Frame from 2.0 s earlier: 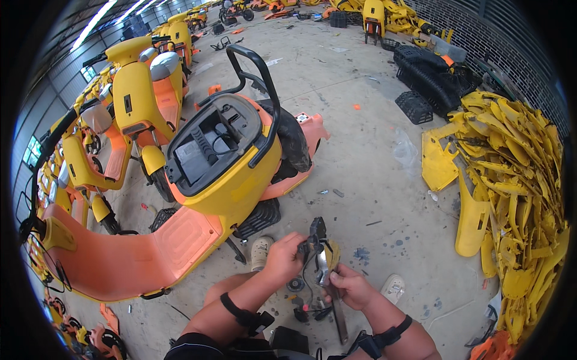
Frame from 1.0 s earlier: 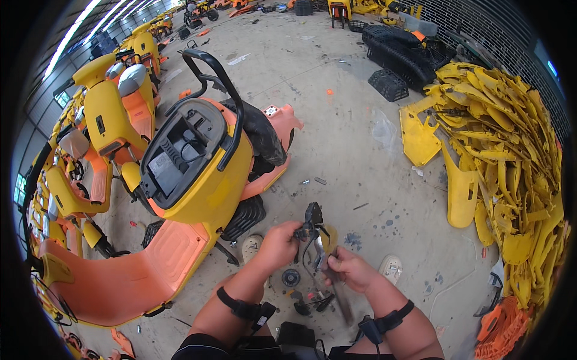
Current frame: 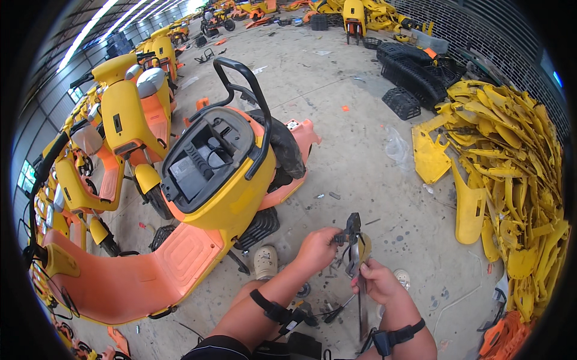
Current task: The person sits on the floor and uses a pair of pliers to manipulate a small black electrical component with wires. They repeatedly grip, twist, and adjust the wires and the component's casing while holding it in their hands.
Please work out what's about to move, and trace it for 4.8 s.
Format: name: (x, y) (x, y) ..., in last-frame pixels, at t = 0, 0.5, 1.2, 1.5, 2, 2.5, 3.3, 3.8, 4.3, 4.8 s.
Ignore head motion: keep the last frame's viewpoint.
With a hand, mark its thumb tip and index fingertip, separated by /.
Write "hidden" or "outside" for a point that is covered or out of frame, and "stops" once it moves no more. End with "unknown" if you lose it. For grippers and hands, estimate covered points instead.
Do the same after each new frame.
black brake lever assembly with cable: (351, 230) (352, 260) (334, 231) (325, 247) (336, 235) (327, 261) (333, 271) (336, 234) (332, 257) (332, 260)
large silver adjustable wrench: (360, 272) (370, 274) (350, 270) (348, 267) (354, 268) (351, 273) (357, 277) (355, 270) (357, 271) (356, 279)
left hand: (333, 243)/(342, 234) (341, 268)/(337, 271) (320, 246)/(325, 239) (313, 259)/(319, 255) (319, 249)/(328, 241) (318, 272)/(316, 275) (326, 276)/(330, 276) (321, 250)/(328, 241) (319, 266)/(325, 264) (316, 272)/(317, 269)
right hand: (361, 266)/(355, 266) (374, 282)/(369, 274) (351, 265)/(344, 264) (350, 273)/(346, 267) (354, 264)/(347, 264) (356, 279)/(354, 277) (365, 284)/(361, 277) (356, 264)/(349, 265) (359, 278)/(355, 274) (358, 282)/(351, 277)

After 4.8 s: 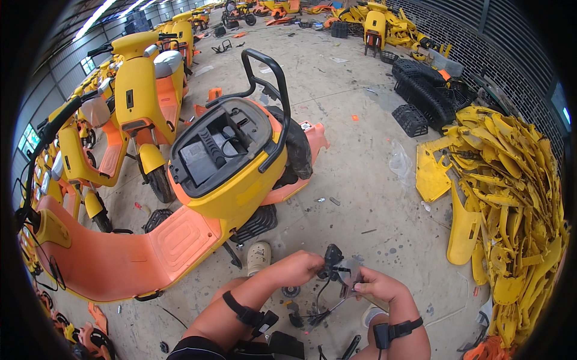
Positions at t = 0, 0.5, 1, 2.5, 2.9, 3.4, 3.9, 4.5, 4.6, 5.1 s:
black brake lever assembly with cable: (332, 261) (337, 239) (332, 234) (332, 236) (328, 234) (324, 254) (326, 236) (329, 257) (332, 250) (320, 262)
large silver adjustable wrench: (352, 283) (357, 271) (353, 267) (352, 268) (347, 266) (350, 277) (342, 275) (349, 280) (353, 276) (343, 279)
left hand: (315, 271)/(316, 269) (318, 253)/(329, 242) (321, 245)/(329, 237) (315, 250)/(329, 241) (308, 248)/(325, 239) (308, 261)/(330, 257) (304, 249)/(319, 243) (312, 265)/(319, 262) (313, 261)/(322, 255) (308, 272)/(309, 269)
right hand: (354, 286)/(347, 281) (355, 271)/(349, 266) (353, 274)/(348, 265) (354, 274)/(351, 267) (347, 275)/(346, 269) (353, 284)/(351, 276) (344, 278)/(336, 273) (351, 288)/(348, 283) (351, 283)/(346, 280) (346, 289)/(345, 282)

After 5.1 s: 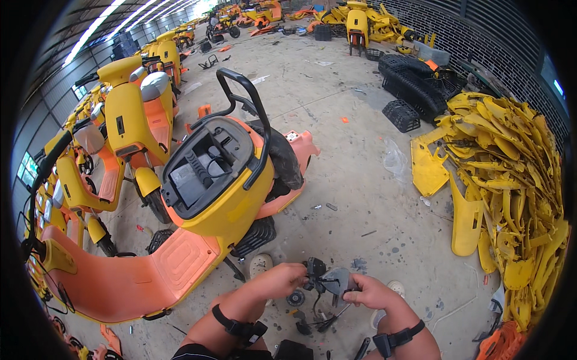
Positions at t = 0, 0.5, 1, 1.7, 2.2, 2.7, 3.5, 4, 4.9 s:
black brake lever assembly with cable: (315, 272) (320, 252) (321, 247) (324, 246) (322, 251) (318, 253) (317, 256) (324, 255) (323, 253)
left hand: (303, 282)/(304, 279) (305, 269)/(312, 261) (305, 264)/(315, 255) (308, 258)/(323, 248) (306, 264)/(332, 252) (304, 263)/(328, 254) (301, 263)/(327, 258) (305, 263)/(331, 253) (304, 265)/(320, 255)
right hand: (344, 296)/(343, 288) (340, 284)/(336, 280) (340, 280)/(337, 278) (340, 284)/(342, 276) (347, 284)/(346, 280) (349, 288)/(345, 283) (350, 288)/(347, 283) (348, 286)/(344, 283) (343, 288)/(336, 282)

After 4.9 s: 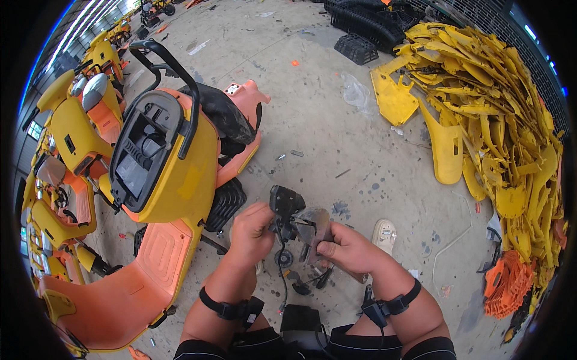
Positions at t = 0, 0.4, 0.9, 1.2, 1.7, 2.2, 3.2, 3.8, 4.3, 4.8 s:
black brake lever assembly with cable: (285, 209) (287, 206) (288, 204) (288, 210) (287, 220) (291, 213) (287, 210) (289, 211) (289, 215) (290, 217)
left hand: (268, 228)/(281, 213) (269, 226)/(278, 215) (269, 226)/(282, 212) (268, 227)/(285, 213) (261, 234)/(290, 220) (282, 244)/(301, 221) (268, 204)/(292, 232) (267, 208)/(292, 240) (268, 207)/(293, 239) (273, 207)/(290, 235)
right hand: (317, 246)/(310, 239) (317, 244)/(313, 240) (323, 239)/(314, 239) (319, 244)/(312, 242) (331, 247)/(325, 241) (330, 241)/(323, 233) (325, 244)/(323, 236) (331, 248)/(322, 237) (335, 245)/(326, 234) (330, 247)/(324, 231)

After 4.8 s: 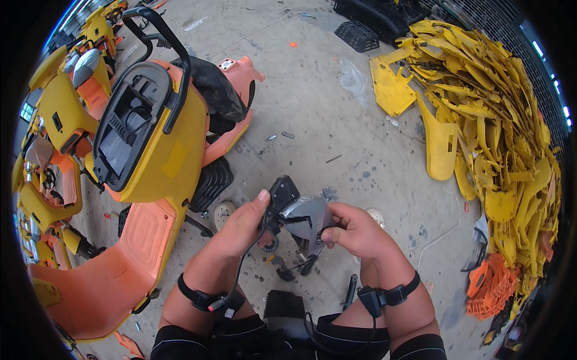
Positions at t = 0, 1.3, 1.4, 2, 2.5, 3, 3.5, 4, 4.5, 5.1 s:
black brake lever assembly with cable: (280, 201) (275, 194) (280, 192) (339, 207) (334, 209) (321, 211) (318, 208) (319, 214) (312, 210) (281, 208)
large silver adjustable wrench: (314, 229) (308, 225) (311, 223) (345, 247) (353, 247) (341, 246) (335, 247) (335, 248) (330, 246) (311, 236)
left hand: (262, 189)/(279, 220) (250, 193)/(284, 223) (251, 194)/(286, 217) (289, 230)/(289, 207) (286, 236)/(287, 219) (280, 233)/(282, 219) (278, 235)/(283, 221) (281, 236)/(289, 221) (278, 236)/(284, 213) (278, 230)/(270, 218)
right hand: (321, 235)/(315, 218) (319, 237)/(309, 218) (323, 235)/(310, 216) (355, 234)/(331, 219) (349, 227)/(332, 219) (349, 228)/(324, 220) (341, 235)/(319, 217) (345, 235)/(319, 222) (341, 233)/(315, 225) (320, 244)/(311, 235)

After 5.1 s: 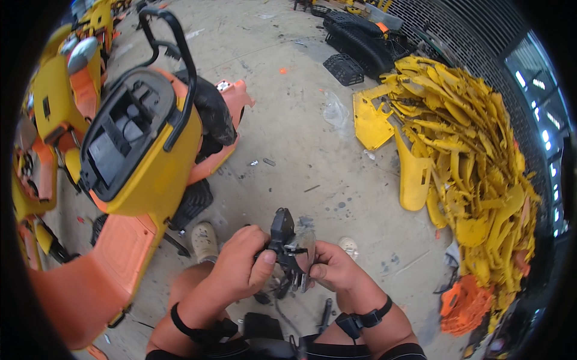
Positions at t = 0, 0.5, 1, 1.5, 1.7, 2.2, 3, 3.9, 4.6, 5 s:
black brake lever assembly with cable: (282, 236) (248, 212) (240, 210) (241, 221) (242, 225) (243, 231) (249, 235) (261, 234) (277, 255) (287, 255)
large silver adjustable wrench: (305, 262) (331, 230) (325, 225) (279, 248) (274, 253) (273, 256) (275, 256) (283, 251) (306, 270) (316, 264)
left hand: (280, 256)/(270, 245) (219, 206)/(236, 213) (214, 202)/(230, 215) (221, 218)/(232, 225) (221, 215)/(234, 233) (232, 238)/(234, 227) (238, 230)/(247, 232) (251, 229)/(254, 238) (263, 282)/(268, 270) (269, 279)/(276, 273)
right hand: (315, 269)/(303, 261) (345, 208)/(328, 217) (335, 207)/(323, 220) (289, 256)/(282, 255) (285, 260)/(278, 257) (283, 263)/(279, 258) (282, 264)/(282, 258) (289, 262)/(285, 259) (318, 270)/(308, 271) (325, 268)/(312, 268)

